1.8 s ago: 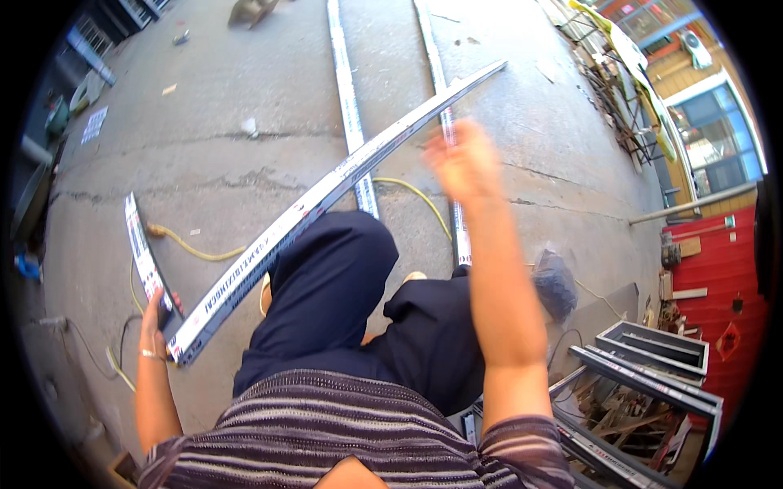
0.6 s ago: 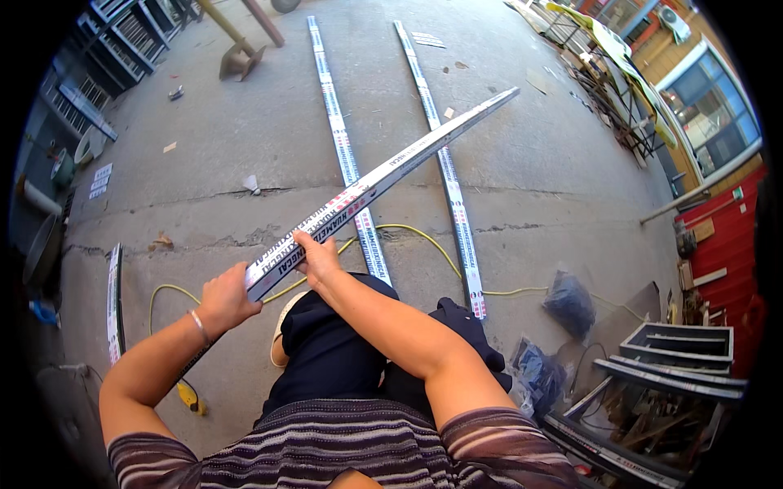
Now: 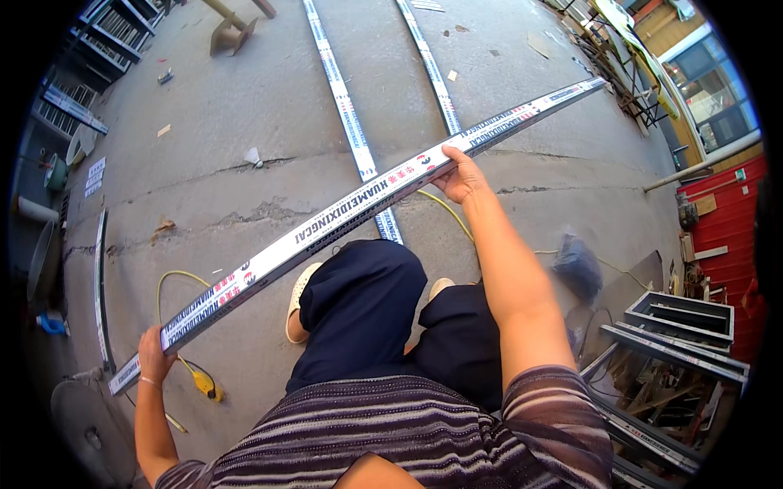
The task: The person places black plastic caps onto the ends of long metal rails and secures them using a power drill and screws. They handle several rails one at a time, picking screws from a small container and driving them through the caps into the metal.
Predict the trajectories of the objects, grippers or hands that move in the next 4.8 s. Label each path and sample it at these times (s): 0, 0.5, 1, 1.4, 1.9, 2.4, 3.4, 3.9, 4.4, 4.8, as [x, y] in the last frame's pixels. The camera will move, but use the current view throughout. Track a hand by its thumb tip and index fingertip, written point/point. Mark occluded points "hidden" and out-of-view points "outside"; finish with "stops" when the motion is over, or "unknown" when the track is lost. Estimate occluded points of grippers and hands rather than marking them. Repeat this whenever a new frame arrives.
long film-wrapped metal rail with corner arm: [398, 178] [410, 191] [376, 196] [390, 195] [426, 202] [392, 301] [450, 276] [432, 288] stops
short film-wrapped metal rail: hidden hidden [519, 484] [519, 484] [519, 484] [508, 477] [628, 181] [408, 96] [433, 97] [434, 105]
left hand: [175, 358]/[163, 334] [202, 362]/[188, 344] [235, 345]/[225, 322] [338, 269]/[329, 238] [354, 273]/[343, 248] [370, 321]/[354, 285] [376, 321]/[372, 289] [428, 287]/[422, 258] [426, 266]/[439, 257] [425, 280]/[446, 271]
right hand: [445, 141]/[437, 146] [456, 155]/[449, 155] [457, 180]/[452, 170] [526, 286]/[534, 271] [438, 467]/[436, 468] [447, 456]/[443, 452] [626, 280]/[598, 262] [475, 158]/[402, 169] [498, 166]/[427, 166] [501, 168]/[433, 172]

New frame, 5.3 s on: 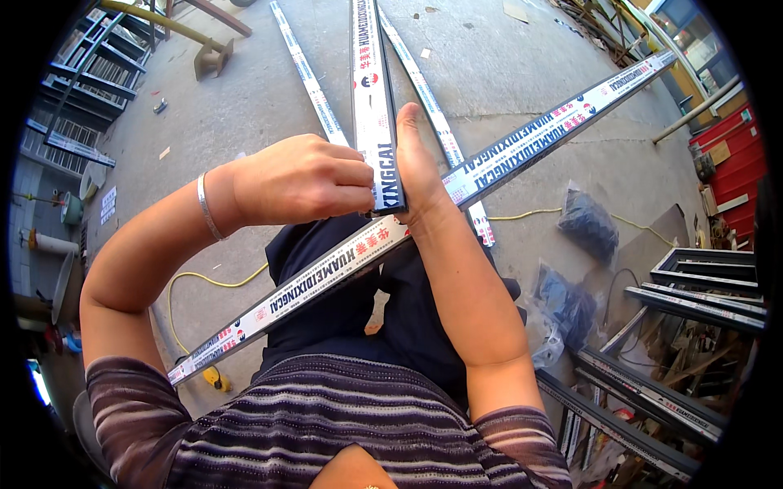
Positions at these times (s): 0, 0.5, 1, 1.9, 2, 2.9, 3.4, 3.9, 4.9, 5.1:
long film-wrapped metal rail with corner arm: [388, 233] [388, 233] [388, 233] [388, 233] [388, 233] [388, 233] [388, 233] [388, 233] [388, 233] [404, 225]
short film-wrapped metal rail: [371, 76] [379, 75] [350, 77] [340, 46] [339, 49] [370, 50] [380, 59] [385, 51] [308, 71] [304, 82]
left hand: [350, 204]/[363, 194] [356, 207]/[370, 194] [378, 174]/[377, 165] [346, 38]/[363, 18] [340, 39]/[363, 11] [372, 202]/[370, 186] [372, 204]/[367, 195] [350, 149]/[346, 140] [344, 98]/[347, 79] [340, 108]/[340, 90]
right hand: [416, 102]/[354, 112] [421, 101]/[360, 107] [405, 101]/[342, 120] [377, 102]/[351, 113] [356, 119]/[325, 130] [409, 97]/[360, 119] [410, 95]/[370, 110] [418, 87]/[368, 103] [493, 209]/[492, 211] [392, 240]/[397, 234]

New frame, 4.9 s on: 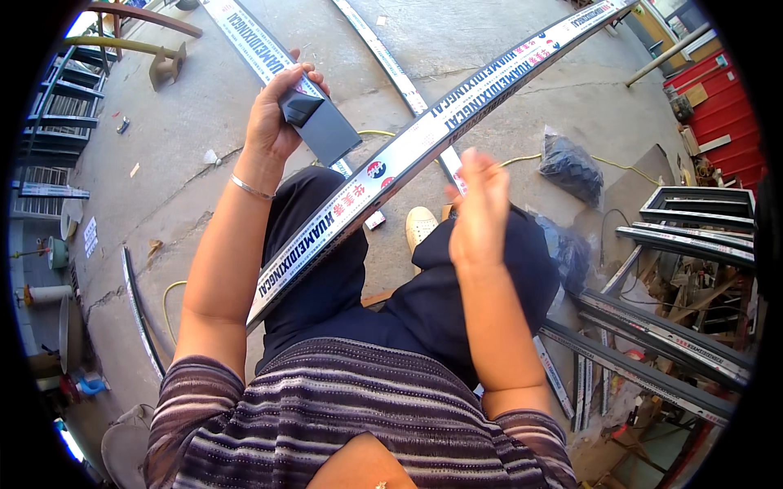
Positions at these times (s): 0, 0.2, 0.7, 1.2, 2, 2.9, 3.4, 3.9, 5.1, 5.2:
long film-wrapped metal rail with corner arm: [377, 180] [372, 179] [333, 189] [348, 198] [343, 194] [311, 135] [285, 125] [273, 134] [291, 153] [291, 153]
short film-wrapped metal rail: [259, 49] [257, 60] [280, 104] [293, 114] [289, 123] [274, 67] [278, 59] hidden [288, 68] [288, 69]
left hand: [298, 67]/[300, 50] [296, 78]/[295, 62] [295, 100]/[306, 82] [303, 111]/[320, 95] [288, 126]/[319, 110] [279, 75]/[303, 63] [268, 75]/[294, 83] [270, 81]/[288, 86] [278, 95]/[290, 77] [276, 94]/[293, 79]
right hand: [468, 151]/[468, 155] [369, 200]/[374, 196] [359, 243]/[373, 210] [356, 249]/[371, 222] [355, 243]/[363, 227] [417, 169]/[424, 149] [469, 231]/[469, 228] [457, 223]/[457, 221] [456, 226]/[458, 229] [456, 226]/[457, 230]

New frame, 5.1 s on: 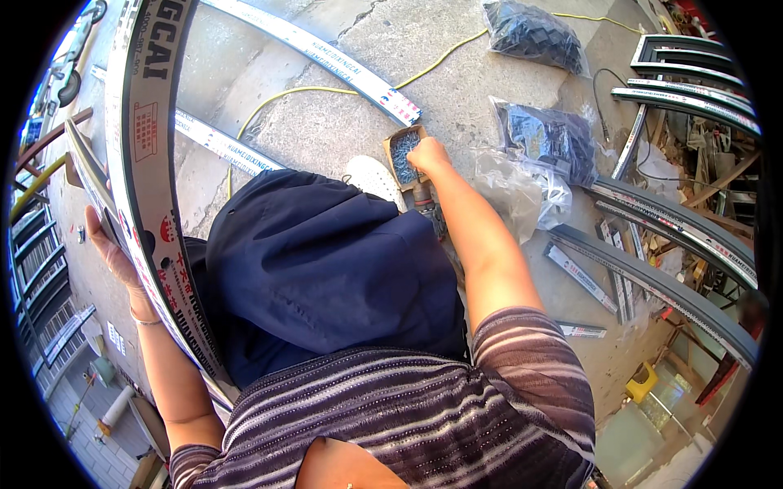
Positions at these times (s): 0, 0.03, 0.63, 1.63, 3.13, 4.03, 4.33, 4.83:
long film-wrapped metal rail with corner arm: [153, 238] [153, 240] [197, 220] hidden [32, 274] [33, 298] [31, 296] [38, 282]
short film-wrapped metal rail: [91, 177] [90, 179] [111, 164] hidden hidden hidden hidden hidden
gray and red cordless drill: [431, 215] [431, 215] [485, 228] outside [116, 93] hidden hidden hidden
left hand: [101, 209]/[99, 179] [98, 211]/[102, 178] [92, 202]/[120, 162] unknown
right hand: [414, 151]/[418, 153] [414, 152]/[418, 154] [456, 216]/[449, 196] [351, 298]/[330, 265] unknown

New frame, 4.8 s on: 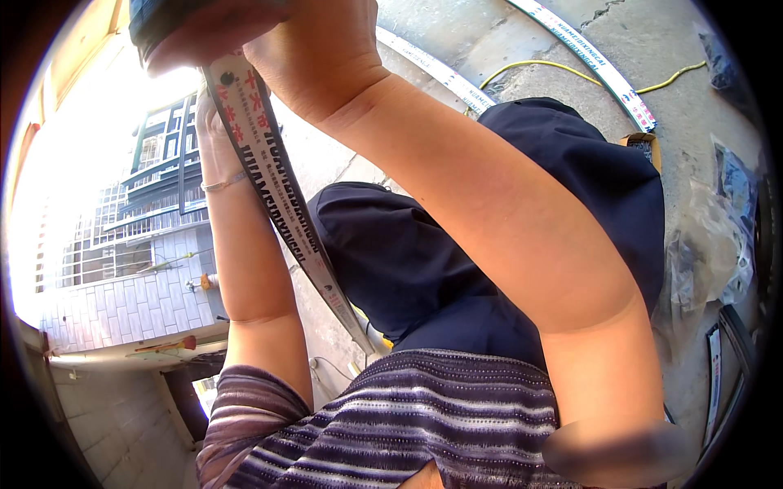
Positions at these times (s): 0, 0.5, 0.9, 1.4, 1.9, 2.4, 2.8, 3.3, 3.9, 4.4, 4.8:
long film-wrapped metal rail with corner arm: [237, 92] [310, 74] [374, 75] [435, 110] [454, 126] [454, 129] [468, 133] [480, 142] stops
short film-wrapped metal rail: hidden hidden [304, 12] [316, 36] [321, 44] [317, 48] [332, 48] [315, 64] [330, 68] stops
gray and red cordless drill: [206, 24] outside [604, 30] [604, 354] [603, 355] [603, 355] [599, 342] [613, 338] [625, 334] stops
small screw: hidden hidden hidden [477, 140] [479, 159] hidden hidden hidden hidden hidden hidden
left hand: [199, 25]/[223, 15] [264, 19]/[291, 13] [312, 12]/[342, 13] [348, 32]/[362, 46] [355, 37]/[379, 50] [353, 42]/[380, 54] [367, 43]/[391, 55] [368, 50]/[401, 60] [371, 49]/[409, 62] stops
right hand: [225, 5]/outside outside [508, 27]/outside [611, 312]/[617, 279] [612, 316]/[614, 278] [610, 318]/[613, 275] [611, 307]/[612, 266] [608, 295]/[618, 283] [600, 291]/[613, 277] [604, 287]/[615, 278] [596, 287]/[611, 277]

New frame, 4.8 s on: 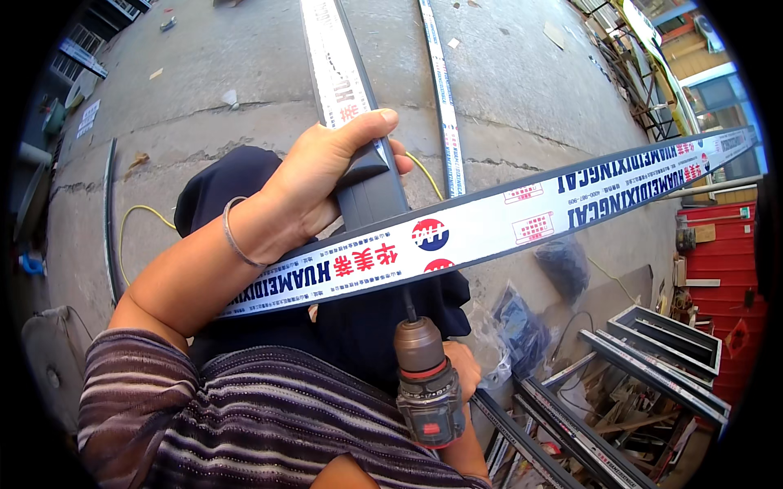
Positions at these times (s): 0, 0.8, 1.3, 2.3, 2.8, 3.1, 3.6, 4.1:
long film-wrapped metal rail with corner arm: [406, 248] [402, 246] [360, 216] [333, 198] [404, 280] [452, 277] [391, 278] [129, 184]
short film-wrapped metal rail: [341, 78] [337, 80] [348, 70] [344, 46] [313, 68] [369, 69] [299, 54] [115, 67]
gray and red cordless drill: [428, 391] [427, 388] [401, 384] [435, 332] hidden hidden hidden hidden
left hand: [394, 112]/[396, 144] [390, 115]/[392, 145] [375, 113]/[371, 137] [340, 76]/[349, 99] [376, 126]/[385, 153] [351, 198]/[374, 208] [285, 327]/[297, 266] [119, 213]/[121, 178]
right hand: [408, 358]/[423, 356] [410, 355]/[426, 352] [416, 356]/[425, 336] [434, 340]/[443, 318] [573, 281]/[558, 238] [688, 231]/[673, 186] [680, 236]/[676, 189] [570, 96]/[548, 75]

